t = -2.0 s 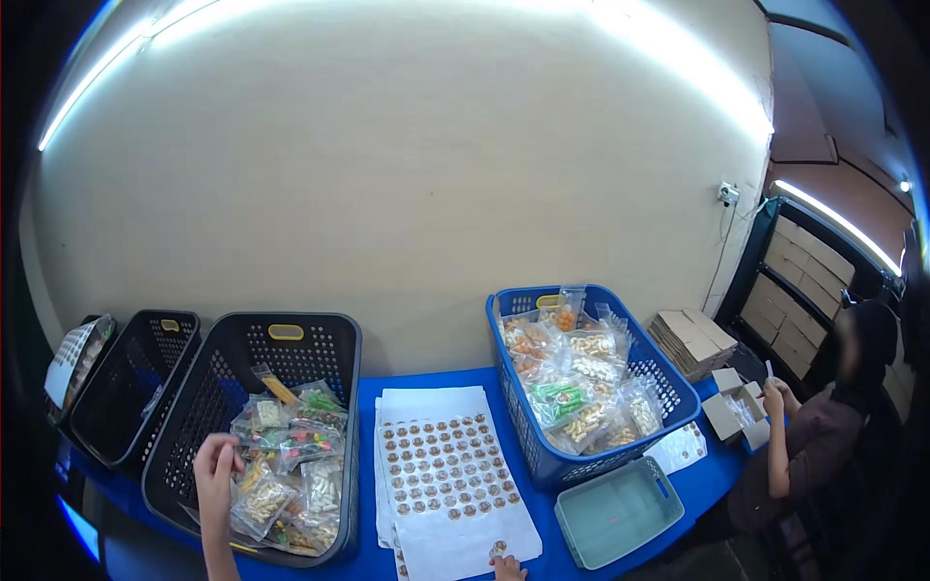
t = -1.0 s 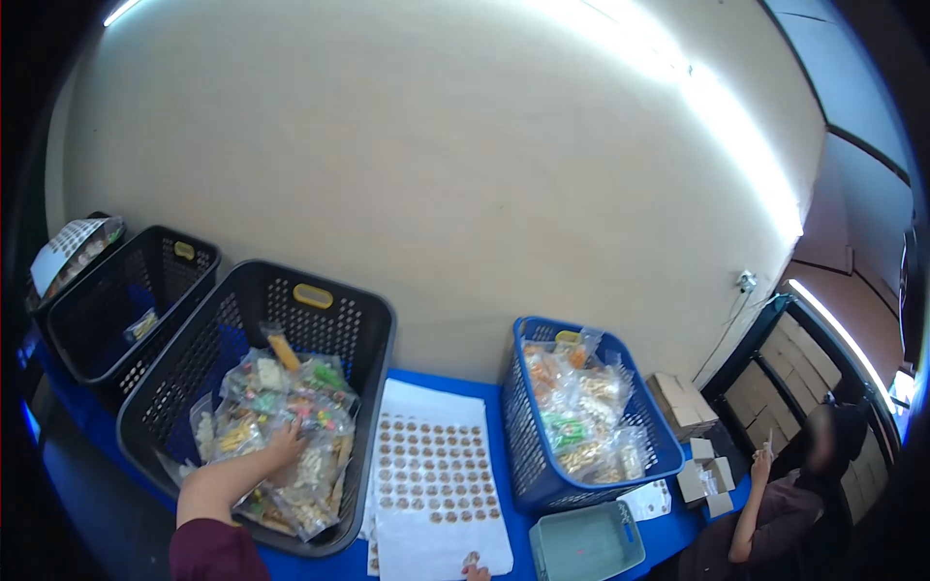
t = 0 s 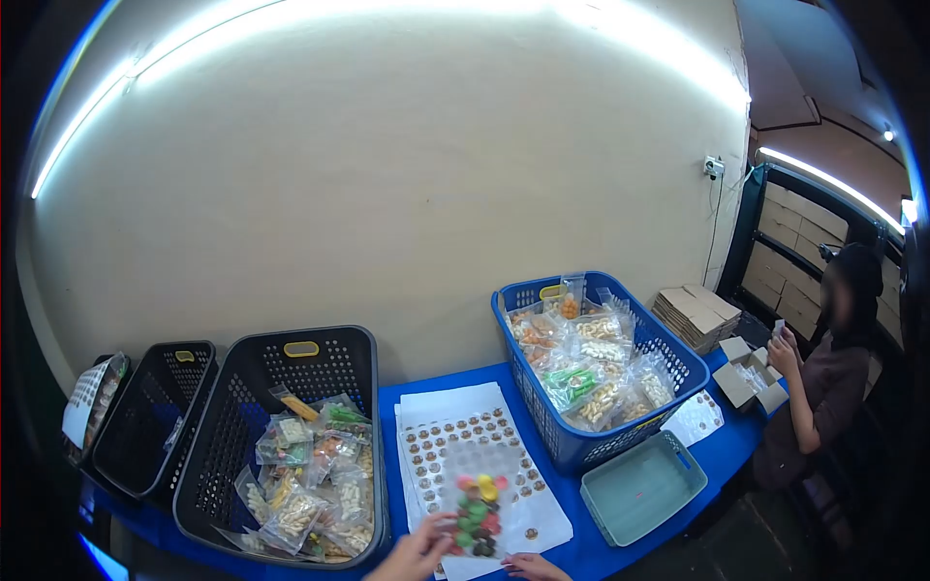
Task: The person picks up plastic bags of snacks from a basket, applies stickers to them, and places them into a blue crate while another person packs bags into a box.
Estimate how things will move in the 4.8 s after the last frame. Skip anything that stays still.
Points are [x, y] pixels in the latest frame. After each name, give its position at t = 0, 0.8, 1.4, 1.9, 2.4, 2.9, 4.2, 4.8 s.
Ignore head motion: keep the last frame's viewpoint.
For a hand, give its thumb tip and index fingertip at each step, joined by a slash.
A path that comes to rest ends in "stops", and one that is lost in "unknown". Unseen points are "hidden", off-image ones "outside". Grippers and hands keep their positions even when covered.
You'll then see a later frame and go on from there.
clear bag of bright multicolored candies: [478, 505] [456, 541] [435, 557] [430, 563] [430, 565] [447, 562] [580, 480] [646, 465]
round brown sticker: hidden [491, 507] [491, 507] [491, 507] [488, 509] [495, 537] [585, 509] [597, 488]
left hand: [453, 543]/[454, 519] [452, 569]/[443, 551] outside/[412, 563] outside/[410, 571] outside/[428, 579] outside/[440, 571] [582, 498]/[576, 487] [626, 476]/[623, 469]
right hand: [508, 562]/[505, 561] [510, 568]/[513, 569] [488, 554]/[486, 553] [488, 533]/[491, 524] [482, 518]/[485, 508] [496, 530]/[495, 531] [611, 496]/[604, 496] [654, 473]/[652, 462]

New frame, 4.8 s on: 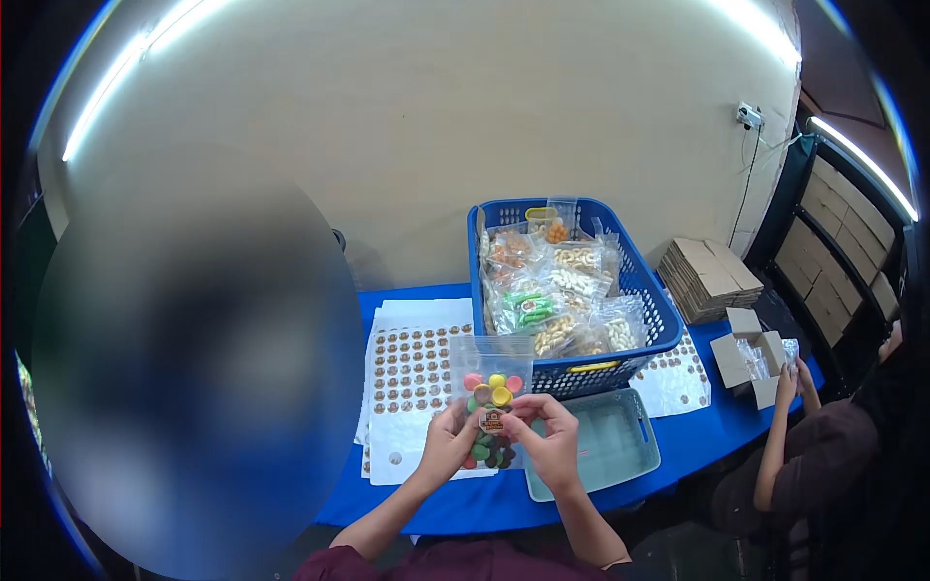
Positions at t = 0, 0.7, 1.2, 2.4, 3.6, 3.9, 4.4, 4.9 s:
clear bag of bright multicolored candies: [491, 402] [489, 426] [478, 443] [415, 454] [575, 457] [573, 460] [570, 449] [540, 446]
round brown sticker: [493, 421] [490, 432] [479, 449] [428, 458] [562, 463] [553, 465] [550, 460] [527, 457]
left hand: [480, 408]/[488, 402] [487, 442]/[486, 424] [474, 460]/[472, 449] [403, 457]/[415, 461] [566, 466]/[571, 457] [566, 473]/[564, 468] [558, 457]/[561, 452] [528, 447]/[534, 444]
right hand: [507, 418]/[512, 404] [501, 438]/[517, 416] [478, 459]/[486, 435] [413, 459]/[417, 448] [581, 460]/[580, 451] [573, 469]/[576, 453] [573, 465]/[573, 444] [544, 463]/[542, 443]

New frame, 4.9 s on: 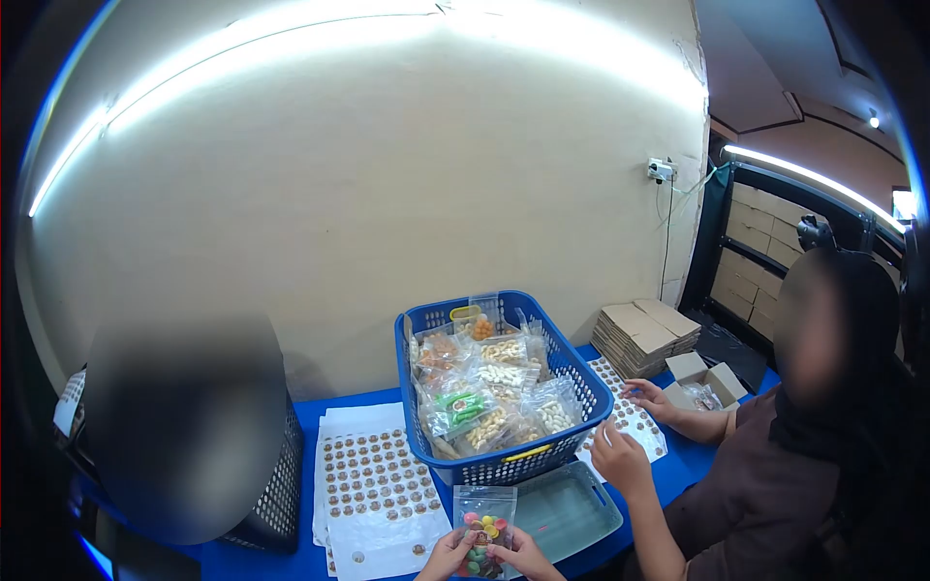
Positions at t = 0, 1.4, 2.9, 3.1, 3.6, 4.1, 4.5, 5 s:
clear bag of bright multicolored candies: [484, 532] [386, 532] [381, 559] [367, 572] [381, 559] [347, 565] [346, 562] [379, 518]
left hand: [472, 534]/[480, 531] [321, 506]/[328, 515] [320, 545]/[327, 546] [318, 547]/[324, 553] [349, 579]/[339, 558] [313, 564]/[322, 569] [315, 537]/[319, 537] [354, 472]/[364, 488]
right hand: [489, 546]/[486, 529] [350, 535]/[350, 528] [346, 574]/[358, 579] outside [353, 569]/[355, 574] [305, 565]/[324, 564] [315, 564]/[334, 571] [460, 555]/[456, 561]

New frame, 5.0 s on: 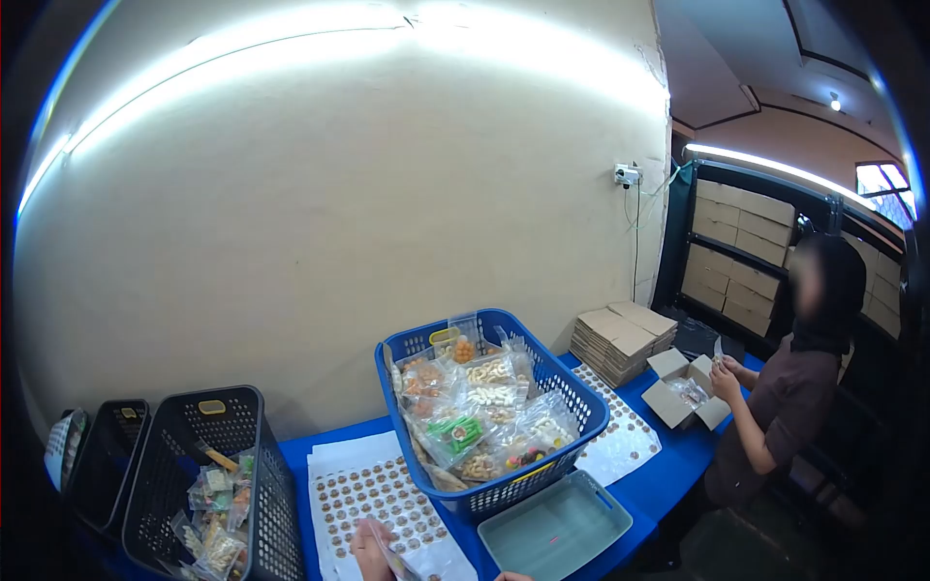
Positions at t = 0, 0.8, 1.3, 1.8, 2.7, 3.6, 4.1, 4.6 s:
clear bag of bright multicolored candies: [392, 556] [492, 518] [520, 516] [417, 448] [464, 458] stops
round brown sticker: hidden [509, 502] [541, 501] hidden hidden hidden hidden hidden
left hand: [367, 520]/[381, 535] [520, 536]/[517, 528] [539, 523]/[540, 527] [459, 465]/[453, 463] [308, 556]/[296, 540] [223, 439]/[224, 438] [274, 498]/[268, 483] [206, 418]/[204, 413]
right hand: outside [540, 529]/[534, 534] [572, 520]/[575, 530] [572, 516]/[585, 524] [506, 548]/[507, 542] outside outside outside

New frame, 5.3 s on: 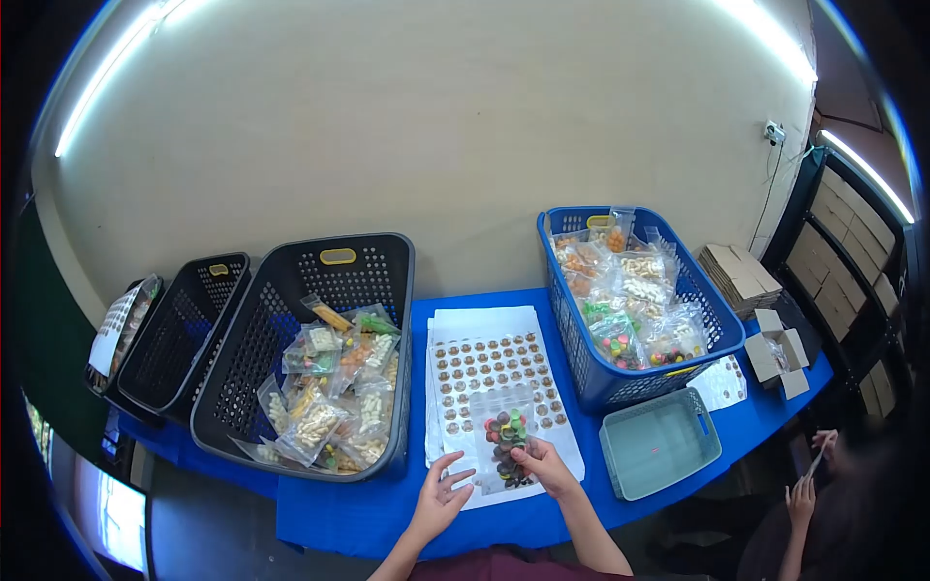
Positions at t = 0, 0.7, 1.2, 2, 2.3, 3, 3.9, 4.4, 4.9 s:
clear bag of dark and colored candies: [507, 439] [417, 464] [318, 420] [320, 423] [319, 423] [322, 425] [294, 475] [493, 452] [625, 407]
round brown sticker: [517, 430] [517, 430] [517, 430] [518, 432] [518, 429] [519, 434] [510, 462] [567, 422] [625, 424]
left hand: [473, 488]/[459, 457] [429, 483]/[427, 465] [329, 429]/[331, 421] [326, 432]/[324, 419] [330, 432]/[334, 425] [333, 433]/[339, 428] [296, 478]/[300, 463] [497, 458]/[485, 430] [620, 424]/[608, 401]
right hand: [513, 453]/[503, 446] [457, 469]/[446, 466] [509, 448]/[519, 433] [512, 448]/[517, 429] [513, 446]/[516, 430] [510, 451]/[516, 434] [507, 464]/[511, 465] [578, 426]/[570, 417] [643, 423]/[647, 399]

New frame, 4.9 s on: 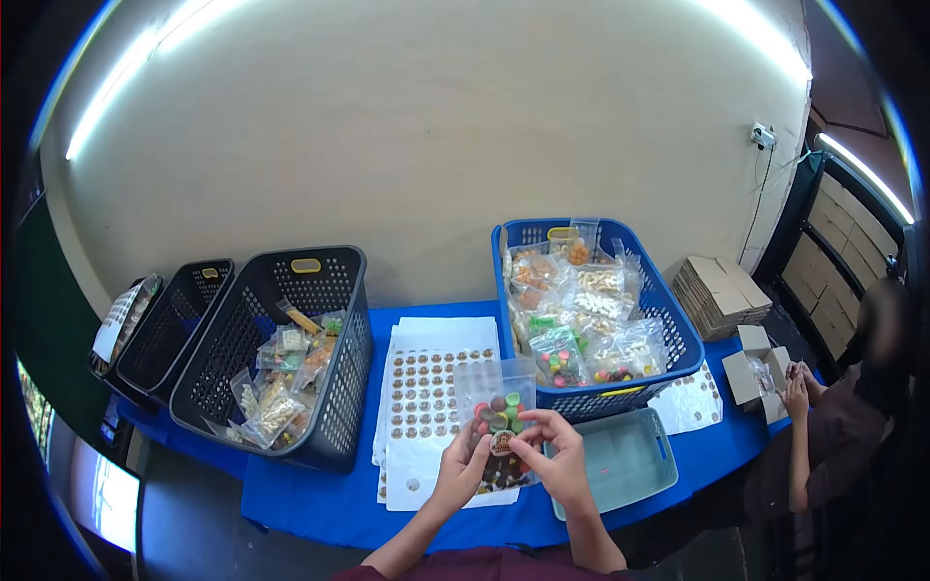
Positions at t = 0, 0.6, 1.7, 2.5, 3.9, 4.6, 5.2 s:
clear bag of dark and colored candies: [498, 424] [576, 448] [569, 465] [573, 469] [587, 437] [589, 470] [633, 489]
round brown sticker: [503, 442] [576, 465] [571, 479] [577, 485] [587, 449] [587, 485] [631, 504]
left hand: [490, 441]/[488, 416] [563, 461]/[563, 440] [558, 474]/[557, 461] [575, 484]/[571, 467] [581, 450]/[575, 436] [589, 470]/[587, 458] [632, 500]/[632, 480]
right hand: [514, 443]/[523, 420] [591, 464]/[602, 439] [583, 478]/[594, 455] [589, 480]/[601, 456] [598, 443]/[585, 448] [592, 491]/[580, 489] [646, 497]/[626, 502]

